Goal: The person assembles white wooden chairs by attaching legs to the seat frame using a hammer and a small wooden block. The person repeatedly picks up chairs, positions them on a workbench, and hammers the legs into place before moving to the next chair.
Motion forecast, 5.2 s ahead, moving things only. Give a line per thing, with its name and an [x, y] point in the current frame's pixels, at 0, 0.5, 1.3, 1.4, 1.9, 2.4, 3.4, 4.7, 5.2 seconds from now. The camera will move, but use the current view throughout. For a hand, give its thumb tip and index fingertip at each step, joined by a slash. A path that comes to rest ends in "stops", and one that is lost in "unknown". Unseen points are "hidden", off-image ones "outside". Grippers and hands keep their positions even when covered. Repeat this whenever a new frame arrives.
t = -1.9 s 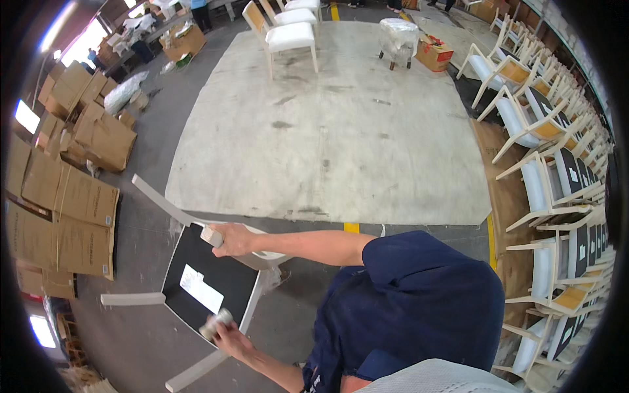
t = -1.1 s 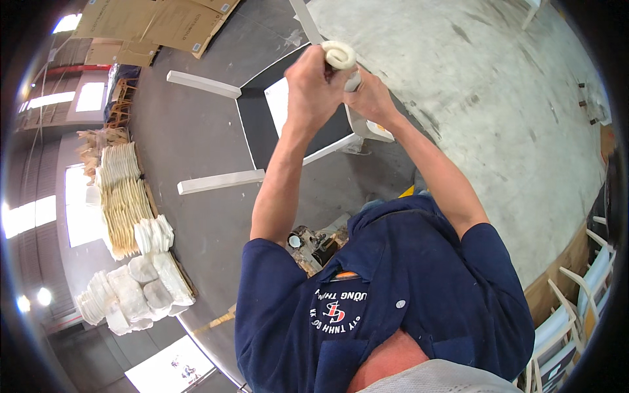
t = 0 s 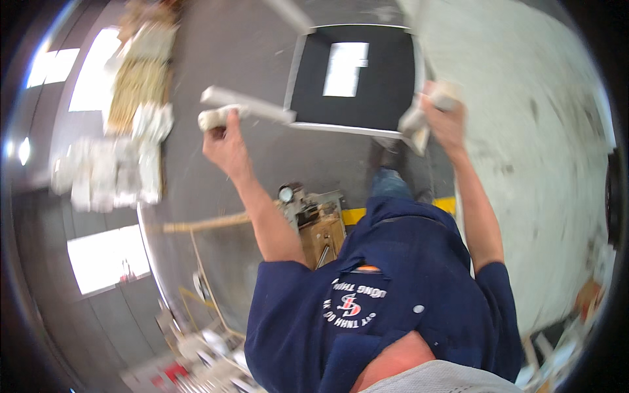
white wooden chair with cane back and black underside: [354, 79] [344, 79] [346, 70] [346, 68] [347, 63] [351, 62] [370, 70] [356, 100] [356, 100]
rolled white foam applicator: [220, 117] [181, 96] [211, 0] outside outside outside outside [264, 208] [281, 197]
left hand: [233, 110]/[227, 109] [192, 91]/[186, 98] outside outside outside outside outside [267, 210]/[262, 206] [289, 199]/[285, 194]
right hand: [422, 96]/[425, 94] [434, 105]/[439, 96] [438, 117]/[446, 106] [436, 119]/[446, 109] [436, 123]/[448, 114] [433, 125]/[445, 115] [425, 121]/[432, 110] [424, 251]/[427, 243] [411, 250]/[416, 243]

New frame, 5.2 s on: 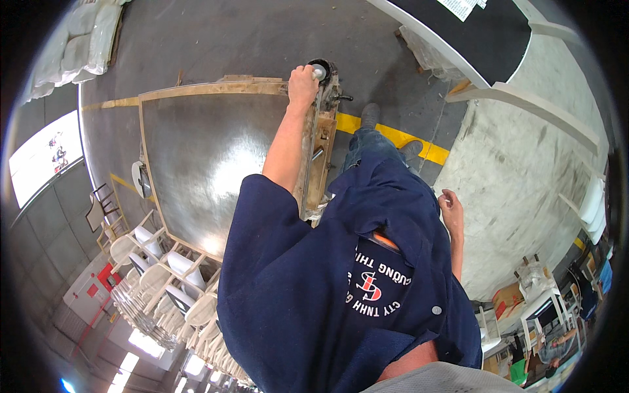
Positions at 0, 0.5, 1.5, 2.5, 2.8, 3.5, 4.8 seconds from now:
rolled white foam applicator: [316, 74] [310, 73] [303, 58] [314, 73] [318, 77] [318, 77] hidden
left hand: [315, 79]/[312, 71] [308, 77]/[301, 70] [296, 66]/[293, 65] [337, 81]/[325, 73] [384, 112]/[381, 109] [426, 115]/[419, 109] [471, 151]/[467, 151]
right hand: [441, 198]/[444, 191] [446, 202]/[448, 196] [457, 192]/[459, 186] [450, 197]/[452, 192] [446, 198]/[446, 195] [433, 195]/[432, 192] [413, 236]/[412, 234]

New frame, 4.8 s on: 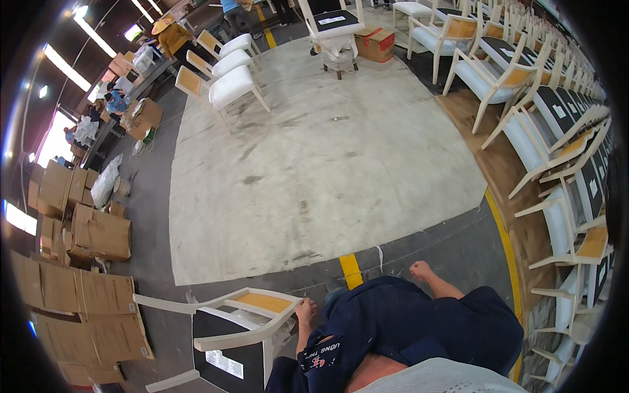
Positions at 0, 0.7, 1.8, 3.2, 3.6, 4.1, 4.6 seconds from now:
white wooden chair with cane back and black underside: [234, 344] [234, 344] [222, 341] [216, 103] [220, 69] [228, 73] [223, 69]
left hand: [309, 298]/[311, 298] [306, 311]/[309, 311] [214, 324]/[208, 319] [216, 51]/[214, 52] [228, 32]/[230, 30] [250, 45]/[251, 45] [249, 49]/[252, 48]
right hand: [411, 270]/[410, 272] [384, 266]/[385, 268] [338, 255]/[339, 255] [268, 99]/[264, 107] [260, 68]/[257, 75] [256, 64]/[253, 70] [261, 83]/[263, 87]

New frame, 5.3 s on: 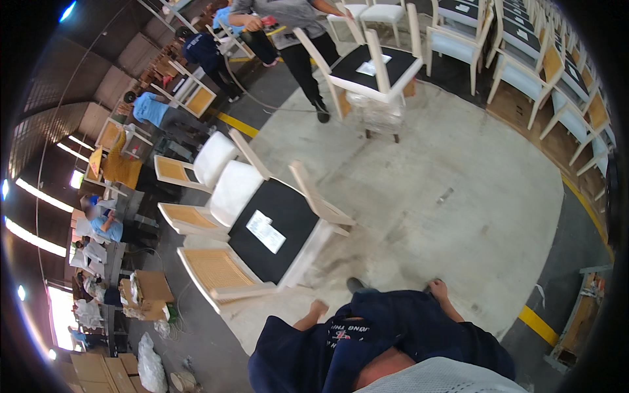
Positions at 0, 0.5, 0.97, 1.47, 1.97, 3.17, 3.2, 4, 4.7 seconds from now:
left hand: [329, 303]/[325, 305] [394, 259]/[393, 262] [490, 187]/[489, 190] [515, 145]/[514, 149] [517, 147]/[515, 150] [489, 82]/[489, 85] [489, 82]/[488, 85] [487, 74]/[487, 77] [487, 74]/[487, 78]
right hand: [432, 282]/[433, 283] [504, 258]/[501, 259] [526, 259]/[522, 260] [558, 200]/[555, 202] [558, 124]/[557, 127] outside outside [493, 19]/[495, 19] [495, 28]/[497, 28]

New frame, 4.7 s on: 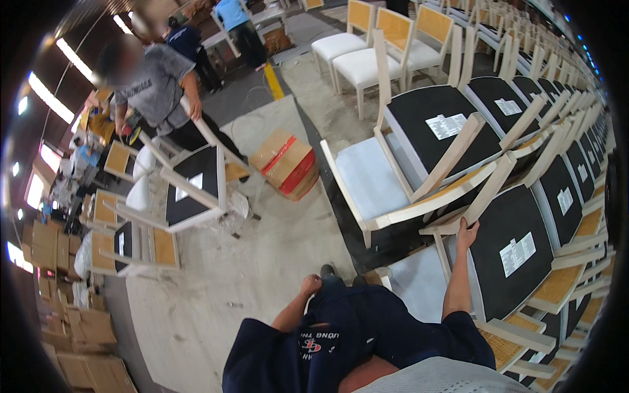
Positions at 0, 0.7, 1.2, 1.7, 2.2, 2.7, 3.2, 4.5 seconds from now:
red air sander with yellow-rimmed disc: [130, 133] [130, 133] [130, 133] [130, 133] hidden hidden hidden [150, 139]
left hand: [320, 279]/[321, 281] [321, 282]/[322, 281] [321, 282]/[322, 281] [321, 282]/[322, 280] [317, 282]/[319, 283] [263, 360]/[265, 364] [114, 239]/[115, 238] [128, 154]/[130, 141]
right hand: [466, 218]/[477, 217] [469, 221]/[480, 217] [468, 223]/[480, 218] [468, 225]/[480, 220] [461, 236]/[474, 229] [306, 277]/[307, 268] [235, 271]/[242, 268] [167, 293]/[172, 293]

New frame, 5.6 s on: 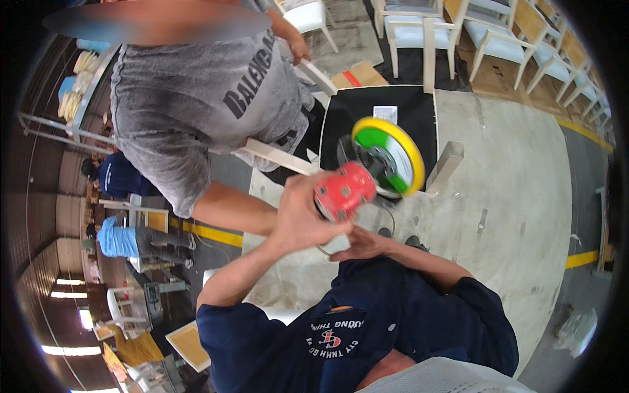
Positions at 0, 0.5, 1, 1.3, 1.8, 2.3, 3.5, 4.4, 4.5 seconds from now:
red air sander with yellow-rimmed disc: [366, 175] [526, 218] [475, 98] [447, 110] [285, 187] [248, 134] [330, 127] [338, 131] [347, 113]
left hand: [357, 222]/[345, 188] [430, 275]/[452, 214] [424, 123]/[420, 110] [394, 135]/[384, 121] [260, 204]/[253, 186] [220, 154]/[219, 143] [263, 132]/[270, 119] [276, 126]/[283, 112] [283, 116]/[290, 101]
right hand: [336, 256]/[326, 229] [406, 199]/[401, 195] [368, 132]/[364, 138] [356, 168]/[347, 149] [295, 158]/[294, 138] [284, 159]/[294, 149] [306, 156]/[316, 150] stops

